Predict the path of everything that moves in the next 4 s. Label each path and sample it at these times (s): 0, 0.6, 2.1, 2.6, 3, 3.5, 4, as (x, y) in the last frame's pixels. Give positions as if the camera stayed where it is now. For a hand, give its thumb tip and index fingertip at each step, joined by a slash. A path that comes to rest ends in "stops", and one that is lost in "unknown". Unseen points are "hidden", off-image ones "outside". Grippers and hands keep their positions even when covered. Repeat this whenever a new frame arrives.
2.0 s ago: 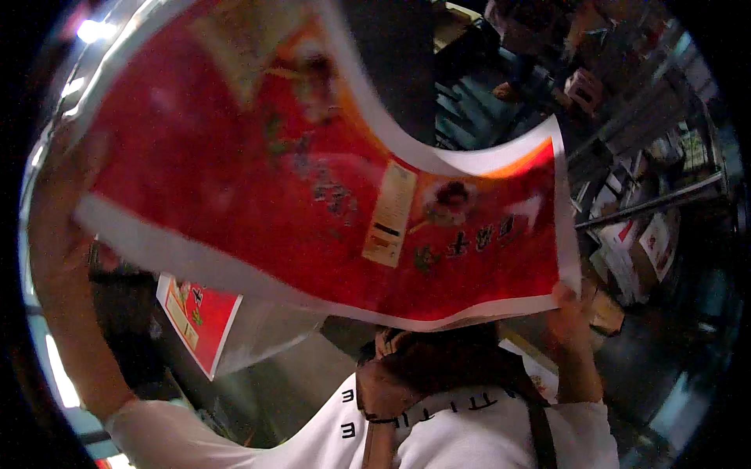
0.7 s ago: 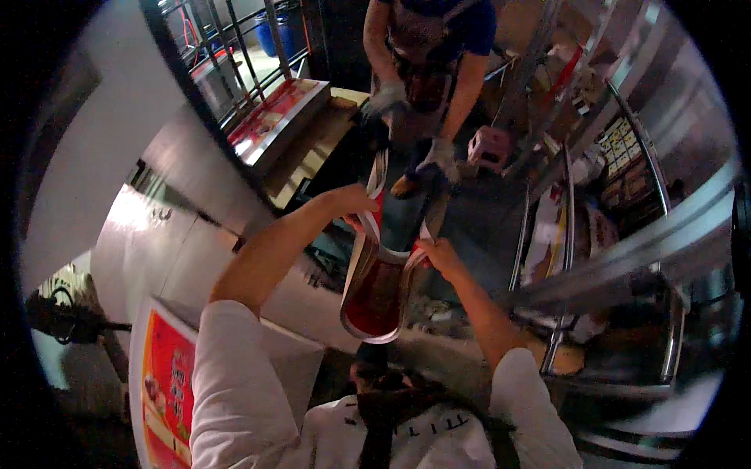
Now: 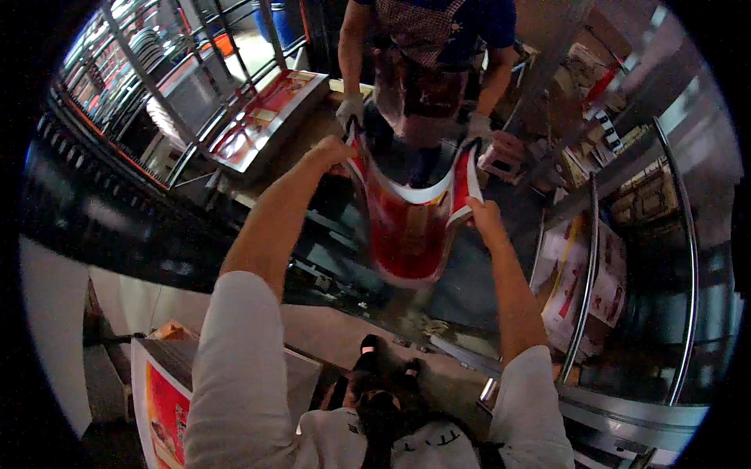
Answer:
bundle of red printed sheets: (411, 232) (293, 139) hidden hidden hidden hidden hidden
bundle of red printed sheets: (164, 420) (164, 420) (189, 439) (186, 437) (186, 438) (183, 450) (187, 456)
left hand: (352, 154)/(348, 163) (297, 427)/(287, 417) (233, 439)/(215, 432) (223, 451)/(233, 439) (229, 447)/(237, 435) outside outside
right hand: (468, 199)/(470, 211) (329, 356)/(332, 351) (220, 380)/(227, 374) (198, 397)/(213, 399) (208, 392)/(220, 392) (154, 391)/(165, 389) (165, 396)/(186, 393)

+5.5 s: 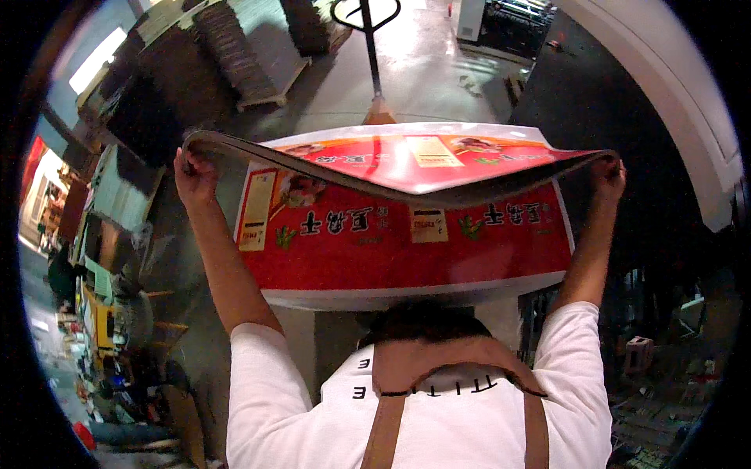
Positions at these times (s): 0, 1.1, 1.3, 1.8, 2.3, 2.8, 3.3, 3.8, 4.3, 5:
bundle of red printed sheets: (411, 170) (450, 168) (517, 253) (532, 235) (525, 300) (636, 251) (649, 232) (662, 184) hidden hidden
left hand: (176, 155)/(181, 153) (318, 13)/(324, 28) (502, 46)/(492, 57) (580, 65)/(578, 47) (601, 257)/(585, 253) (666, 220)/(652, 224) (662, 217)/(654, 220) (656, 199)/(658, 193) (459, 153)/(465, 128) (457, 155)/(463, 127)
right hand: (620, 161)/(614, 156) (612, 192)/(601, 187) (633, 304)/(622, 294) (593, 304)/(577, 300) (579, 298)/(570, 295) (645, 288)/(637, 286) (652, 273)/(648, 274) (653, 283)/(646, 283) (523, 158)/(521, 163) (506, 151)/(510, 157)

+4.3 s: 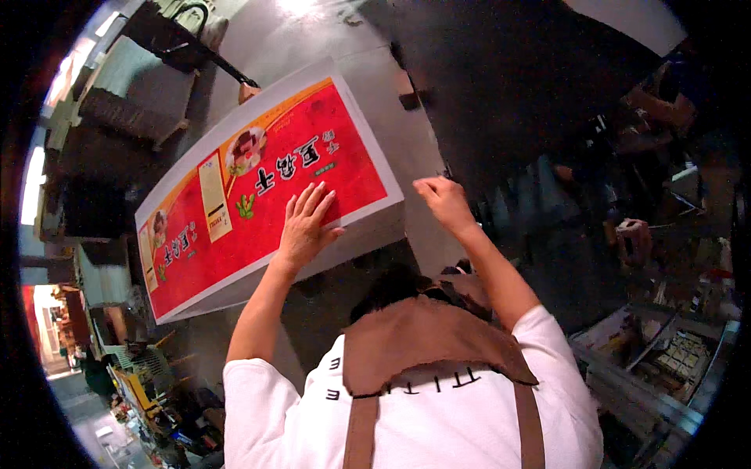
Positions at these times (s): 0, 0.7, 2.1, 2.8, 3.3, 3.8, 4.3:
bundle of red printed sheets: (241, 193) (241, 193) (188, 227) (162, 222) (191, 222) (164, 246) (186, 209)
left hand: (339, 231)/(331, 195) (339, 230)/(329, 194) (147, 311)/(158, 303) (129, 286)/(141, 289) (134, 221)/(141, 222) (88, 274)/(91, 270) (104, 253)/(106, 248)
right hand: (421, 186)/(423, 185) (395, 188)/(405, 187) (427, 157)/(425, 164) (343, 115)/(363, 132) (297, 105)/(309, 120) (421, 46)/(401, 49) (405, 69)/(385, 69)

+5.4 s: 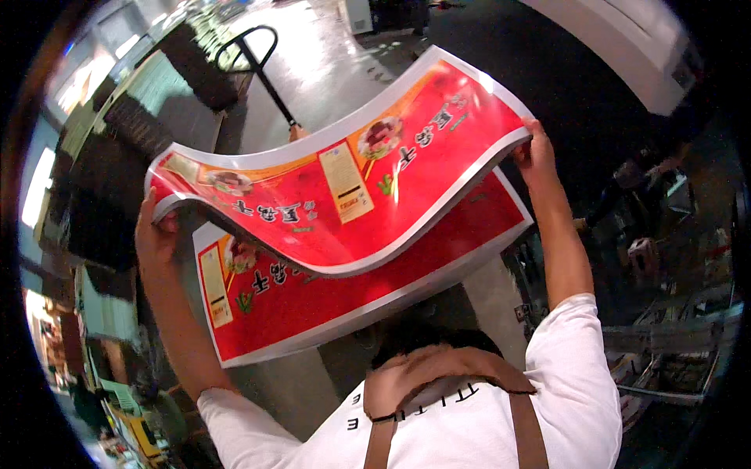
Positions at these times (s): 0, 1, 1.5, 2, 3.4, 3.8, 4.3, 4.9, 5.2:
bundle of red printed sheets: (319, 199) (531, 349) (501, 291) (546, 246) (617, 139) hidden hidden hidden hidden
bundle of red printed sheets: (346, 293) (346, 293) (346, 293) (346, 293) (346, 293) (346, 293) (346, 293) (367, 216) (340, 224)
left hand: (151, 191)/(158, 191) (564, 312)/(557, 288) (558, 236)/(550, 229) (588, 194)/(578, 191) (414, 254)/(417, 236) (394, 254)/(395, 238) (395, 254)/(395, 237) (392, 253)/(394, 238) (405, 245)/(413, 238)
right hand: (527, 117)/(520, 125) (582, 340)/(575, 332) (557, 295)/(542, 298) (585, 260)/(572, 262) (498, 246)/(495, 248) (452, 217)/(456, 217) (458, 216)/(462, 216) (454, 205)/(456, 210) (444, 191)/(440, 196)

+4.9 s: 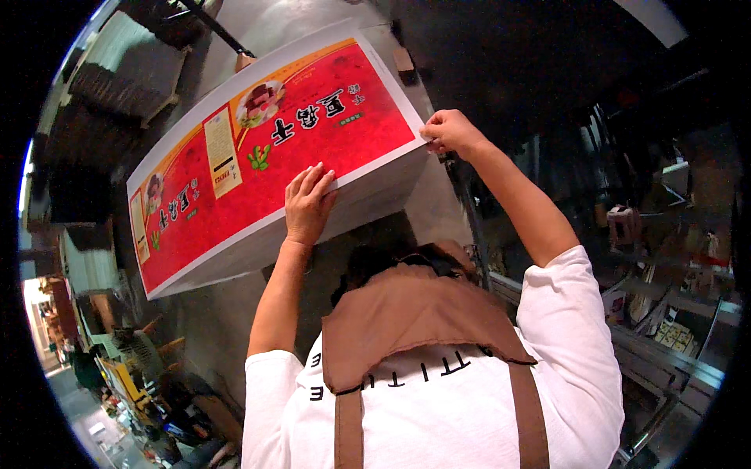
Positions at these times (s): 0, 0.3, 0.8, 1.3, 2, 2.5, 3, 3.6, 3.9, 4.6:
bundle of red printed sheets: (246, 152) (241, 159) (221, 177) (193, 191) (229, 176) (159, 105) (199, 124) (218, 162) (221, 142) (198, 158)
left hand: (332, 193)/(332, 173) (343, 184)/(360, 171) (150, 301)/(157, 285) (136, 276)/(147, 280) (119, 194)/(128, 190) (60, 246)/(59, 239) (78, 226)/(80, 218) (82, 227)/(84, 219) (92, 214)/(94, 206) (41, 162)/(53, 138)
right hand: (421, 126)/(425, 133) (403, 104)/(399, 113) (451, 99)/(441, 106) (393, 52)/(412, 64) (295, 39)/(306, 46) outside (458, 34)/(437, 21) (455, 49)/(428, 48) (446, 58)/(428, 58) (256, 58)/(289, 33)

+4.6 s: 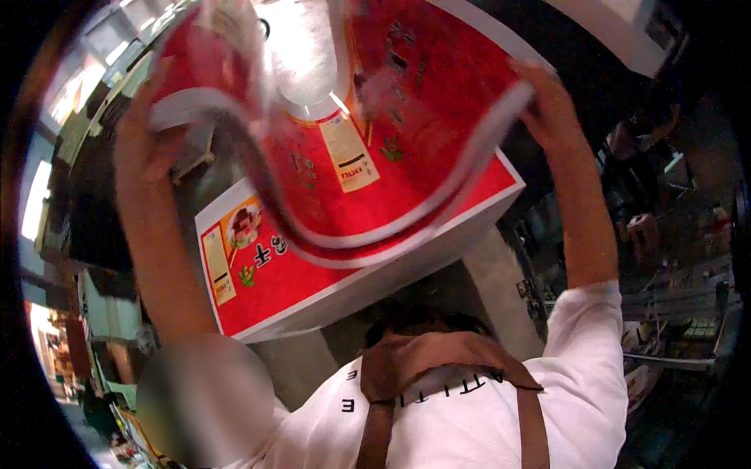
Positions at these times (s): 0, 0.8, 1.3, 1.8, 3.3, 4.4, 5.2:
bundle of red printed sheets: (329, 170) (549, 292) (576, 250) (589, 178) hidden hidden hidden
bundle of red printed sheets: (311, 270) (311, 270) (311, 270) (311, 270) (311, 270) (222, 196) (197, 193)
left hand: (159, 72)/(177, 64) (615, 223)/(586, 205) (614, 185)/(601, 189) (617, 129)/(607, 132) (418, 190)/(416, 165) (190, 311)/(196, 300) (160, 246)/(170, 244)
right hand: (516, 68)/(510, 61) (619, 234)/(611, 226) (624, 228)/(622, 231) (620, 175)/(618, 178) (448, 161)/(454, 162) (458, 126)/(449, 136) (377, 76)/(384, 89)

